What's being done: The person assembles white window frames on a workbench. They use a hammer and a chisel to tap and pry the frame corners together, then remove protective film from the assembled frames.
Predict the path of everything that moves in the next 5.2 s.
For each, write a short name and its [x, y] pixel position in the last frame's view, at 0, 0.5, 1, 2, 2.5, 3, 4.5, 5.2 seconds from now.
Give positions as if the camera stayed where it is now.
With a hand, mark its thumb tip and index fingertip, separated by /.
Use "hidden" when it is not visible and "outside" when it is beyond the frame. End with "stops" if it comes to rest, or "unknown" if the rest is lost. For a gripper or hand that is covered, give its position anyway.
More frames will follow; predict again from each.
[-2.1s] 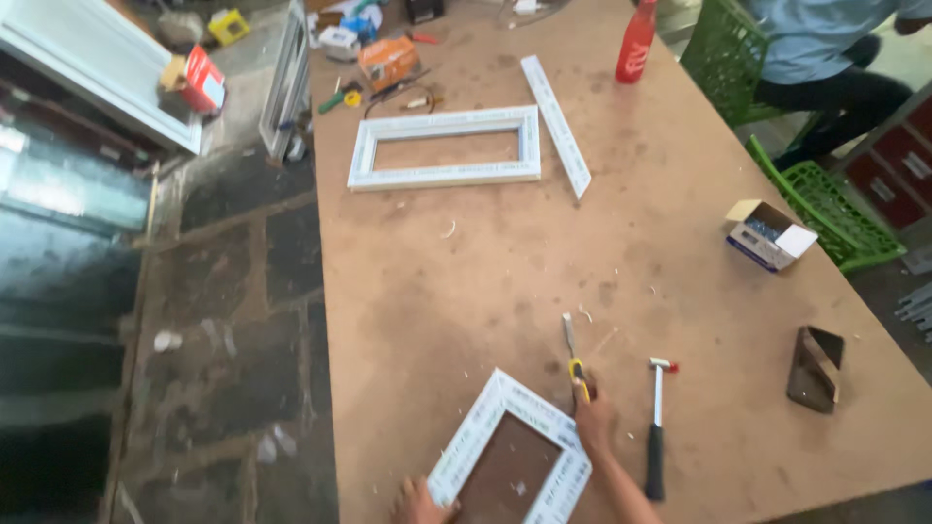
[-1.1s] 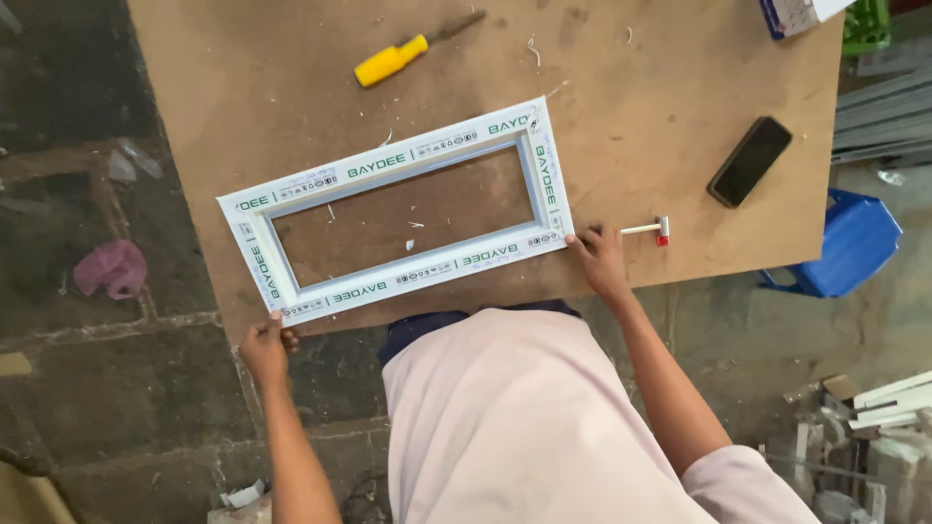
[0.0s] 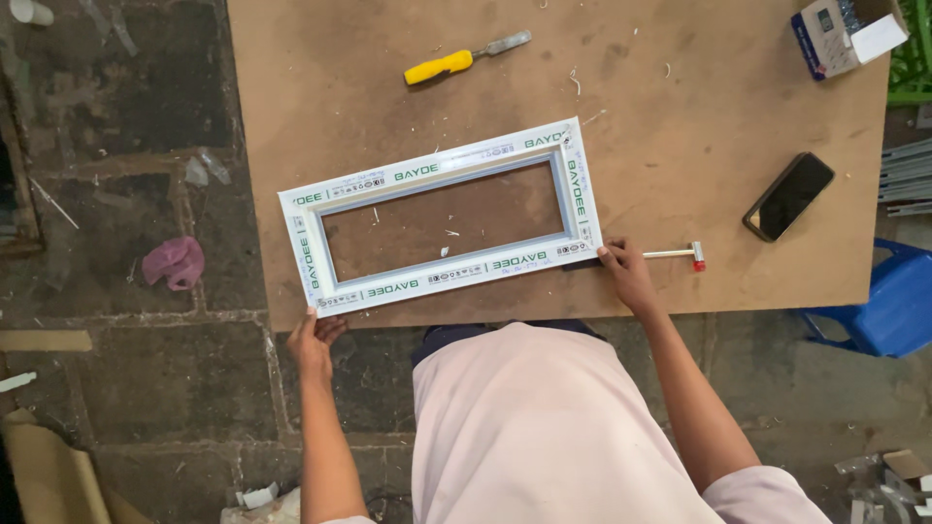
white rectangular window frame: [441, 218] [441, 214] [457, 220] [450, 214] [438, 237] [479, 200] outside outside
white rectangular window frame: outside outside outside outside outside outside [485, 107] [455, 235]
left hand: [311, 309]/[323, 310] [323, 315]/[331, 313] [320, 318]/[331, 313] [320, 310]/[331, 311] [317, 316]/[323, 327] [309, 227]/[309, 239] [513, 193]/[504, 173] [537, 278]/[535, 259]
right hand: [600, 250]/[597, 252] [611, 243]/[609, 245] [601, 257]/[609, 270] [597, 250]/[605, 260] [558, 234]/[588, 224] [597, 242]/[615, 249] unknown

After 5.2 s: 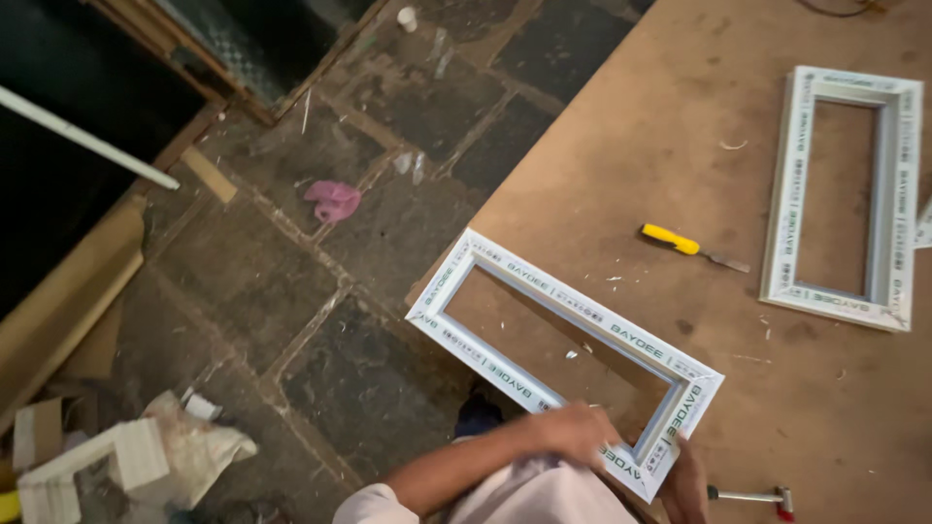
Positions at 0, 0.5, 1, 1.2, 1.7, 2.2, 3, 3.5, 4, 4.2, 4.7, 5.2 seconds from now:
white rectangular window frame: [562, 360] [573, 334] [576, 323] [577, 323] [571, 336] [580, 325] [565, 328] [560, 348] [570, 348] [585, 352] [602, 377] [608, 404]
yellow-handled chisel: [693, 249] [693, 249] [693, 249] [693, 249] [693, 249] [693, 249] [693, 249] [693, 249] [693, 249] [693, 249] [693, 249] [713, 273]
left hand: [596, 455]/[606, 439] [447, 318]/[432, 321] [440, 313]/[445, 311] [444, 315]/[439, 321] [470, 253]/[456, 265] [475, 257]/[477, 256] [480, 260]/[481, 254] [503, 291]/[520, 270] [531, 289]/[527, 272] [530, 300]/[522, 284] [536, 357]/[520, 340] [623, 273]/[626, 245]
right hand: [683, 428]/[656, 422] [716, 388]/[720, 384] [651, 422]/[692, 402] [656, 424]/[693, 408] [616, 437]/[620, 418] [500, 461]/[490, 450] [492, 440]/[495, 439] [548, 408]/[529, 409] [567, 399]/[551, 405] [583, 399]/[569, 408] [632, 431]/[626, 440] [659, 503]/[677, 522]

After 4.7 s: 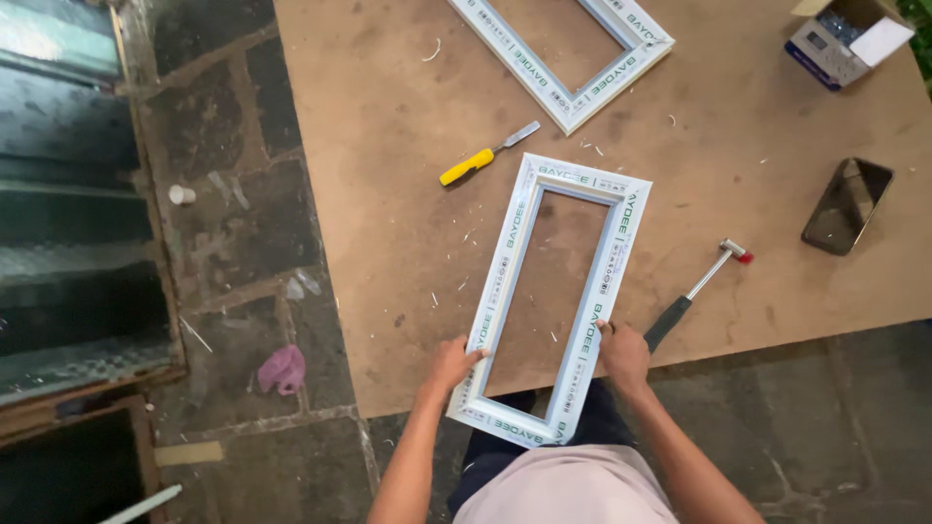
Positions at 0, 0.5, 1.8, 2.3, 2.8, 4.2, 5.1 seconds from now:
white rectangular window frame: [549, 298] [572, 313] [546, 384] [556, 375] [574, 366] [583, 380] [547, 374]
yellow-handled chisel: [489, 154] [488, 185] [596, 302] [545, 310] [536, 303] [548, 275] [520, 271]
small hammer with black grip and red tip: [689, 298] [703, 328] [550, 411] [587, 331] [566, 308] [613, 248] [634, 310]
left hand: [486, 351]/[466, 348] [472, 221]/[451, 199] [560, 328]/[558, 304] [548, 383]/[539, 340] [539, 315]/[535, 282] [555, 288]/[542, 265] [532, 279]/[515, 262]
right hand: [602, 321]/[608, 328] [673, 345]/[698, 342] [532, 420]/[535, 433] [555, 341]/[567, 348] [565, 325]/[570, 310] [587, 264]/[601, 261] [623, 321]/[626, 316]

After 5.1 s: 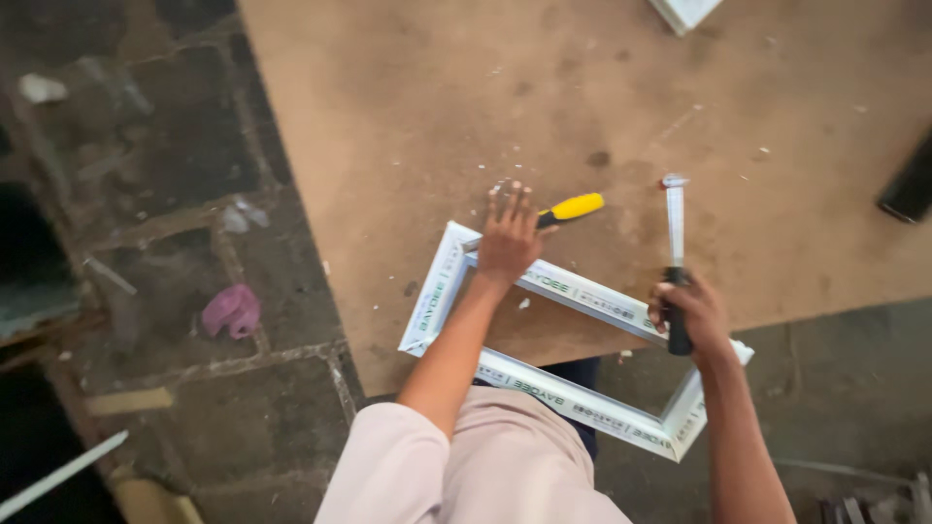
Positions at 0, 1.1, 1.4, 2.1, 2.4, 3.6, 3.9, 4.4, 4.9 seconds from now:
white rectangular window frame: [571, 339] [587, 348] [589, 341] [586, 337] [585, 337] [580, 328] [581, 337] [591, 338] [579, 336]
small hammer with black grip and red tip: [677, 266] [693, 265] [687, 264] [672, 267] [648, 271] [671, 258] [669, 269] [650, 284] [652, 257]
right hand: [664, 280]/[665, 272] [679, 273]/[666, 265] [680, 271]/[660, 282] [669, 282]/[668, 263] [653, 282]/[651, 264] [661, 273]/[650, 275] [662, 281]/[659, 266] [647, 294]/[643, 277] [678, 261]/[666, 265]

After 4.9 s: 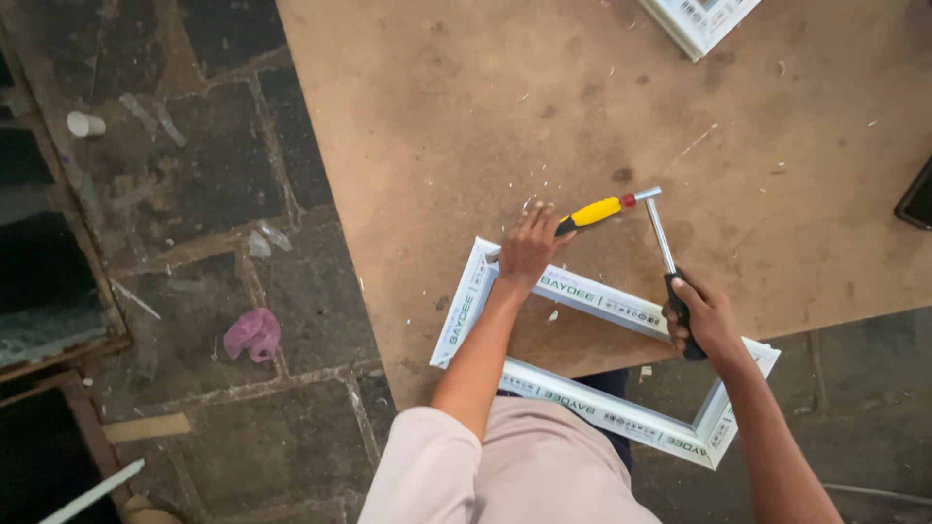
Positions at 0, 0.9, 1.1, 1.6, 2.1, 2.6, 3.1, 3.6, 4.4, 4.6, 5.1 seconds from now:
small hammer with black grip and red tip: [671, 272] [683, 273] [689, 267] [681, 276] [684, 273] [660, 279] [696, 267] [690, 266] [654, 274] [637, 271] [653, 281]
right hand: [697, 275]/[686, 279] [683, 285]/[674, 273] [683, 282]/[674, 265] [679, 279]/[671, 280] [674, 276]/[666, 270] [662, 289]/[665, 266] [683, 277]/[672, 269] [672, 275]/[663, 275] [655, 282]/[646, 273] [646, 285]/[641, 272] [653, 291]/[650, 275]

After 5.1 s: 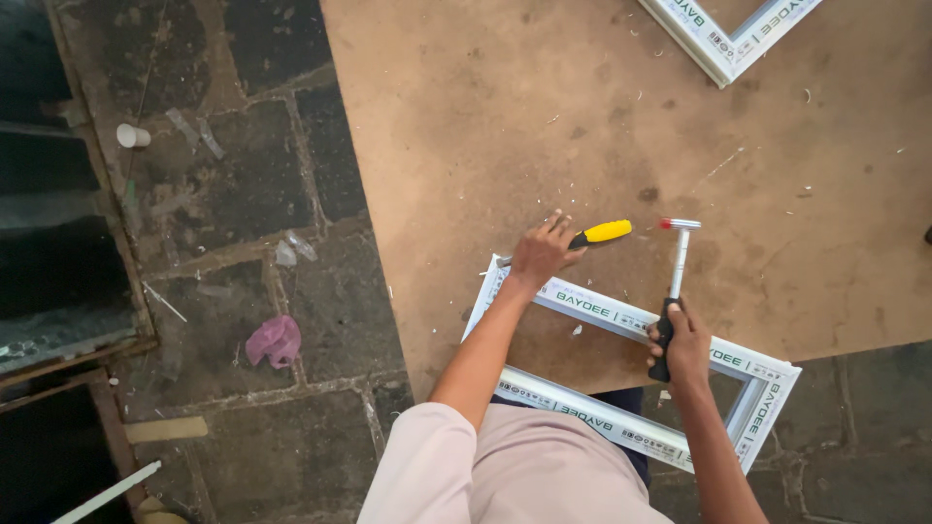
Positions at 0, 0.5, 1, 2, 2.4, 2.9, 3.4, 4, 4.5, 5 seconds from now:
white rectangular window frame: [625, 368] [620, 370] [621, 363] [620, 364] [617, 363] [617, 369] [620, 331] [577, 285] [559, 296] [588, 307]
yellow-handled chisel: [575, 242] [574, 247] [572, 243] [568, 241] [565, 238] [578, 265] [571, 304] [537, 283] [526, 285] [498, 222]
small hammer with black grip and red tip: [673, 298] [671, 302] [652, 311] [639, 309] [639, 307] [668, 287] [647, 232] stops
left hand: [582, 251]/[570, 230] [578, 255]/[568, 233] [575, 255]/[566, 233] [570, 252]/[565, 227] [568, 253]/[564, 230] [582, 283]/[580, 260] [521, 256]/[487, 233] [473, 219]/[476, 243] [465, 227]/[470, 251] [467, 224]/[471, 246]
right hand: [673, 307]/[669, 292] [662, 312]/[657, 302] [653, 318]/[644, 319] [646, 319]/[635, 316] [646, 316]/[636, 313] [650, 302]/[672, 281] [575, 329]/[576, 290] [541, 311]/[541, 279] [530, 316]/[529, 282] [504, 263]/[501, 230]

